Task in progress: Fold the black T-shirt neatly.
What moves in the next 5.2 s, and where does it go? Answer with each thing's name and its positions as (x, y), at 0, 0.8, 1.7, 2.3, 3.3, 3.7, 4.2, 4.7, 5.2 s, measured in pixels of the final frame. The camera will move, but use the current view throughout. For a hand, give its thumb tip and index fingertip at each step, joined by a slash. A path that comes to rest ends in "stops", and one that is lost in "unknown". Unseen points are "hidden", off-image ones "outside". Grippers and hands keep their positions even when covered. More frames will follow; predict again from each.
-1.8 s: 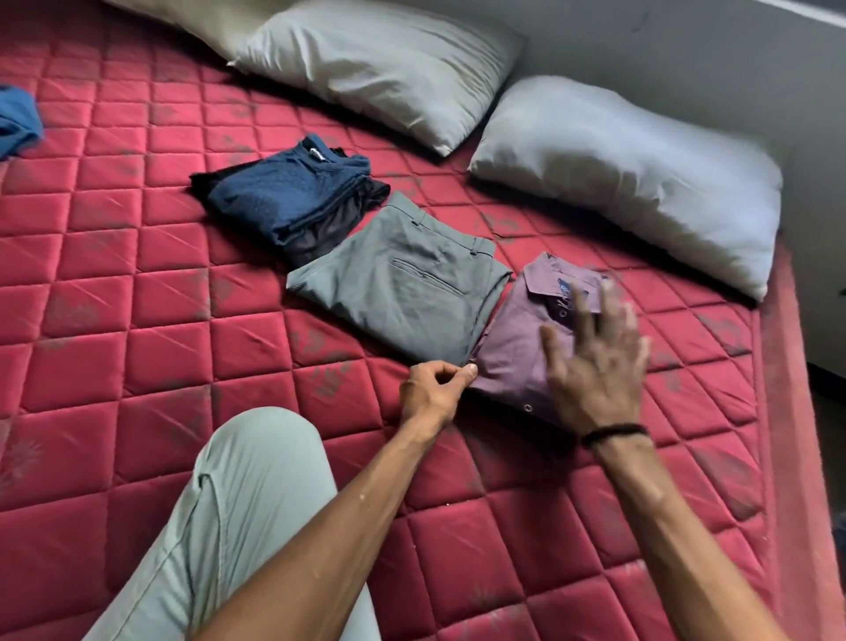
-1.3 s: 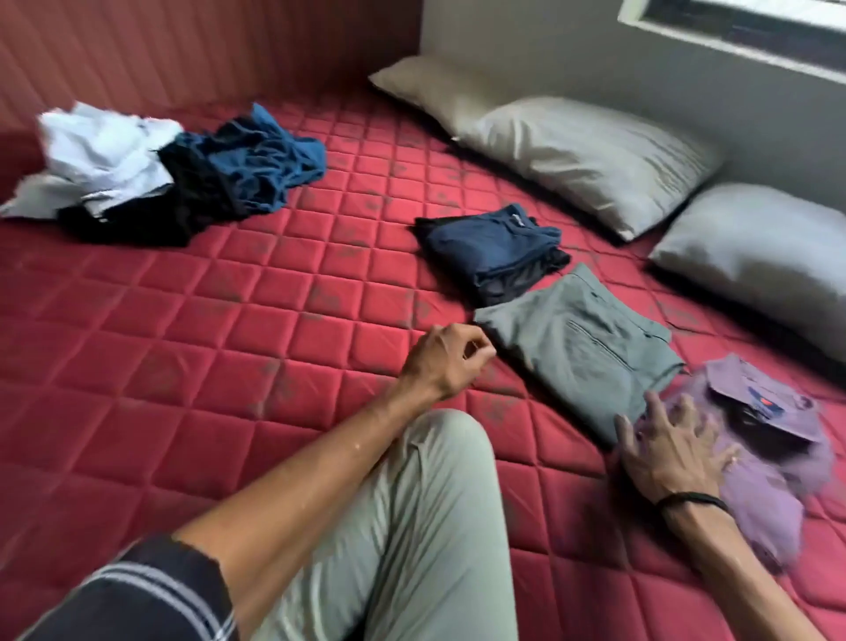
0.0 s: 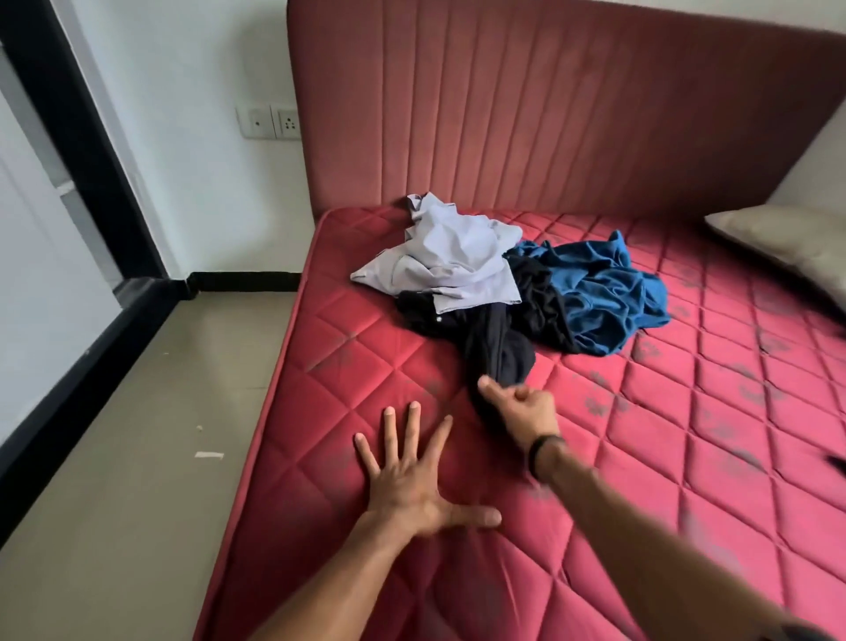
black T-shirt: (496, 333) outside outside outside outside hidden hidden hidden hidden
left hand: (493, 508)/(442, 411) outside outside outside outside unknown
right hand: (479, 396)/(498, 419) outside outside outside outside unknown

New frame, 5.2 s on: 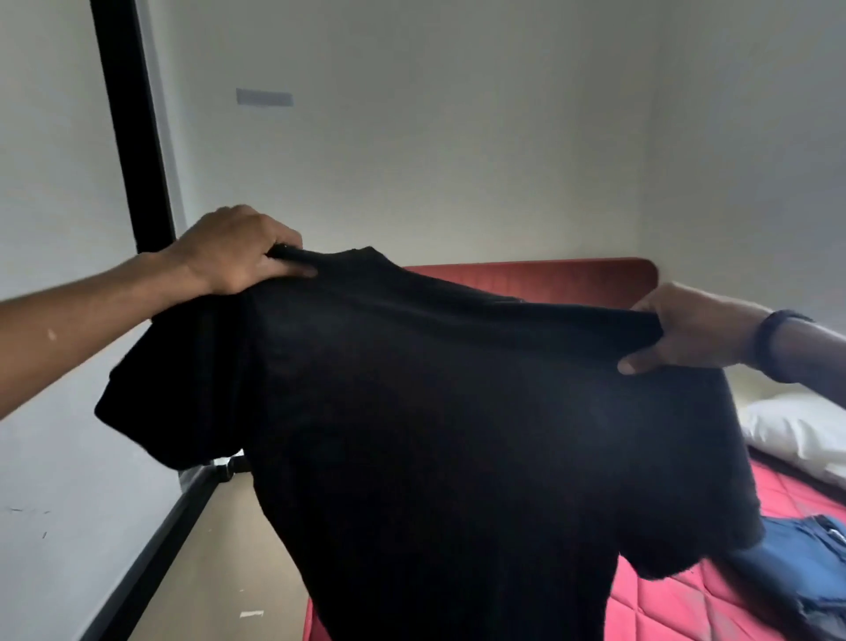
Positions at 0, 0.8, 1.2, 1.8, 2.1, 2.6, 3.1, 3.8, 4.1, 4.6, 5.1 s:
black T-shirt: (436, 463) (450, 390) (580, 634) outside outside outside outside (480, 638) outside (508, 623) (526, 605)
left hand: (318, 271)/(292, 269) (407, 184)/(403, 180) (613, 460)/(580, 425) (563, 533)/(564, 497) (389, 568)/(378, 546) (368, 513)/(367, 510) (329, 501)/(324, 496) outside outside outside (318, 592)/(318, 605)
right hand: (626, 376)/(633, 362) (599, 384)/(581, 371) outside outside outside outside outside outside outside outside (698, 515)/(700, 514)

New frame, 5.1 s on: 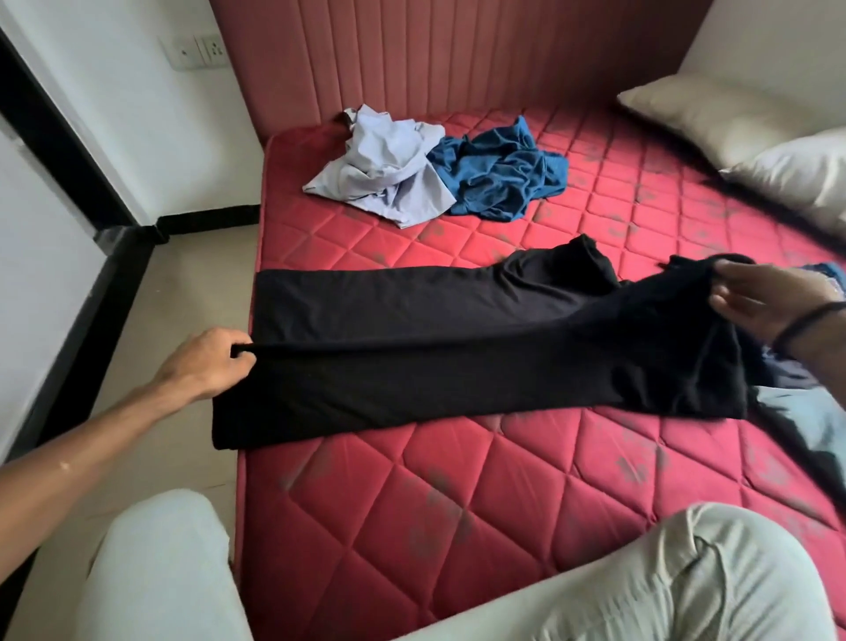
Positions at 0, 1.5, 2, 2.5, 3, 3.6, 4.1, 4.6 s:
black T-shirt: (482, 350) (461, 387) (438, 389) (449, 379) (449, 383) (477, 401) (483, 397) (502, 414)
left hand: (246, 357)/(248, 369) (312, 461)/(313, 431) (615, 363)/(607, 346) (611, 408)/(608, 398) (567, 366)/(565, 362) (319, 310)/(338, 283) (236, 357)/(244, 344) (211, 448)/(225, 442)
right hand: (715, 269)/(720, 267) (698, 379)/(720, 374) (650, 327)/(646, 327) (715, 415)/(750, 413) (684, 380)/(671, 366) (576, 287)/(597, 292) (659, 348)/(652, 334) (735, 409)/(703, 390)

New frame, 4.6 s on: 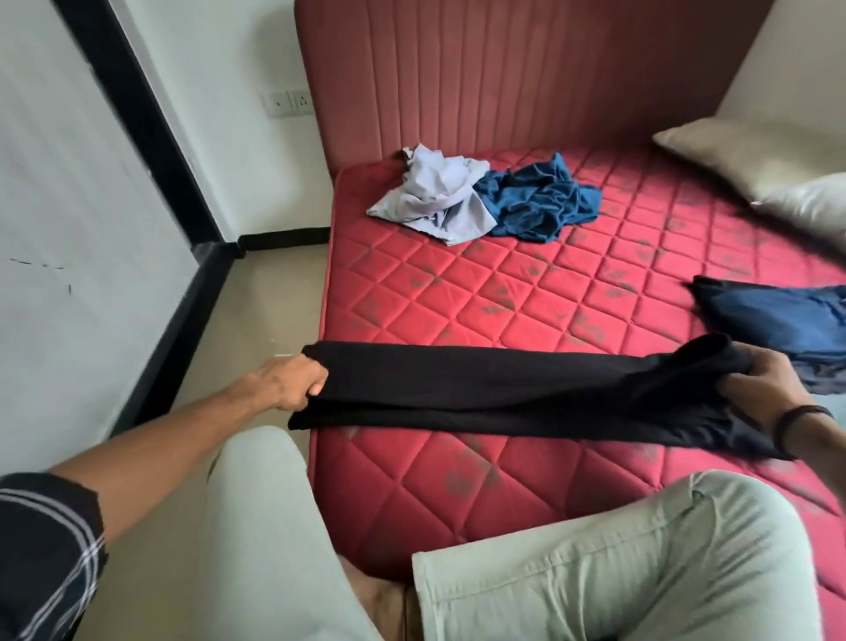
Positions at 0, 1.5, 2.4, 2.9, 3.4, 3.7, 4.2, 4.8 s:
black T-shirt: (529, 394) (496, 393) (513, 390) (462, 380) (459, 374) (478, 383) (500, 383) (521, 384)
left hand: (294, 399)/(306, 394) (606, 360)/(590, 359) (454, 383)/(453, 352) (315, 365)/(308, 375) (299, 319)/(336, 374) (319, 358)/(317, 354) (324, 370)/(311, 383) (308, 364)/(297, 366)
right hand: (735, 395)/(705, 376) (702, 350)/(714, 347) (541, 408)/(539, 372) (365, 383)/(350, 371) (340, 348)/(339, 333) (388, 388)/(368, 362) (446, 411)/(424, 398) (474, 346)/(476, 343)

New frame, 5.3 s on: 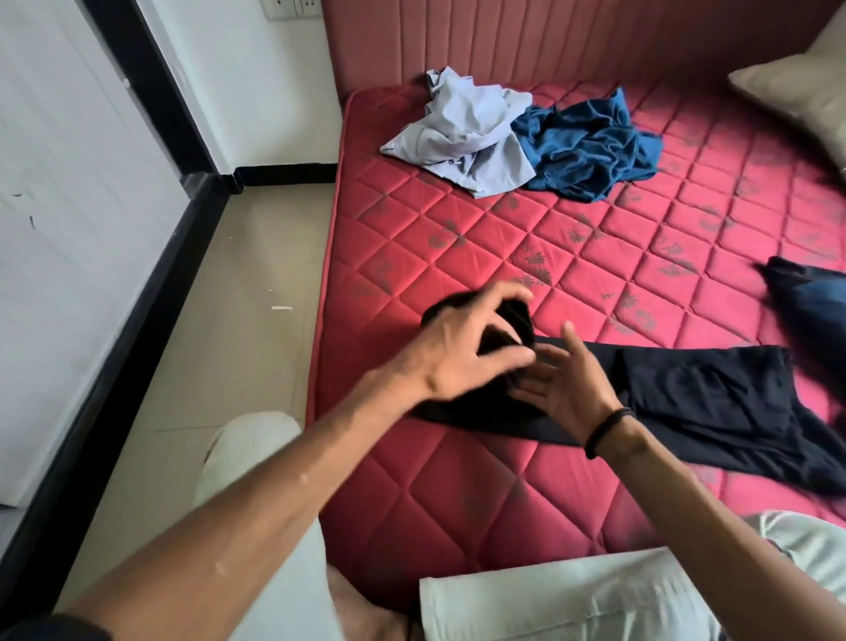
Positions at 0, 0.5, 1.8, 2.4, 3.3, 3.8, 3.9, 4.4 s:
black T-shirt: (628, 397) (649, 392) (618, 403) (598, 390) (523, 378) (526, 424) stops
left hand: (527, 347)/(524, 310) (484, 333)/(494, 324) (682, 395)/(658, 352) (590, 301)/(631, 329) (458, 324)/(444, 346) (484, 333)/(460, 319) (488, 317)/(469, 320) (484, 317)/(478, 330)
right hand: (556, 327)/(514, 354) (540, 366)/(550, 352) (737, 374)/(798, 403) (631, 360)/(649, 323) (527, 335)/(545, 309) (570, 417)/(606, 457) (580, 419)/(606, 458) (584, 384)/(586, 389)

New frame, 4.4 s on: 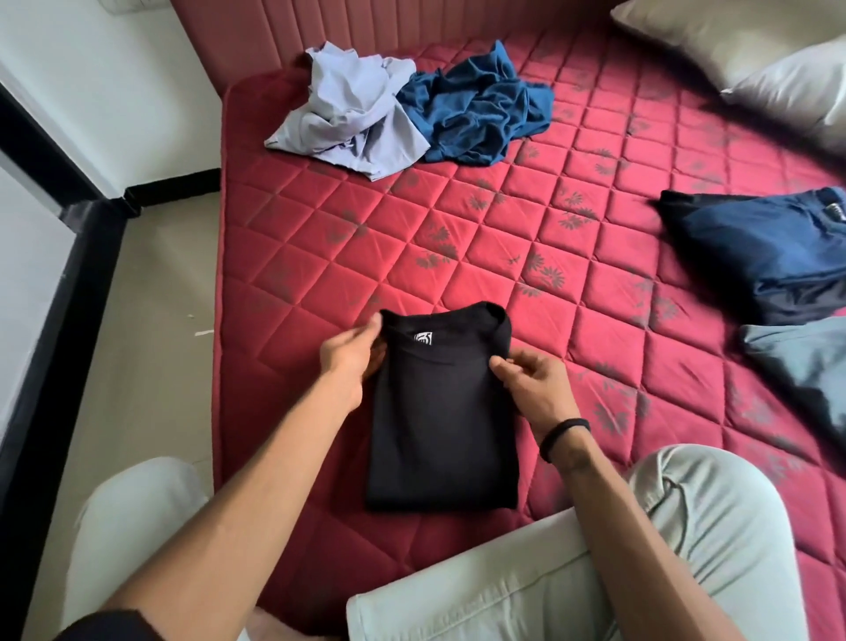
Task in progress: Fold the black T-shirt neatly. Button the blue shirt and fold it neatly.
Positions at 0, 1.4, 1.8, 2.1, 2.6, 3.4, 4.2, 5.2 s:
black T-shirt: (443, 410) (796, 203) (745, 251) (757, 252) (763, 244) stops
blue button-up shirt: (476, 107) (476, 107) (476, 107) (476, 107) (476, 107) (463, 113) (435, 279) outside
left hand: (380, 310)/(381, 323) (796, 135)/(738, 141) (690, 279)/(725, 222) (675, 312)/(674, 284) (471, 292)/(459, 261) (388, 218)/(371, 202) (399, 262)/(367, 267) unknown
right hand: (490, 359)/(493, 363) outside (805, 227)/(805, 245) (838, 249)/(829, 281) (502, 327)/(510, 306) (451, 188)/(468, 193) (358, 398)/(400, 305) unknown

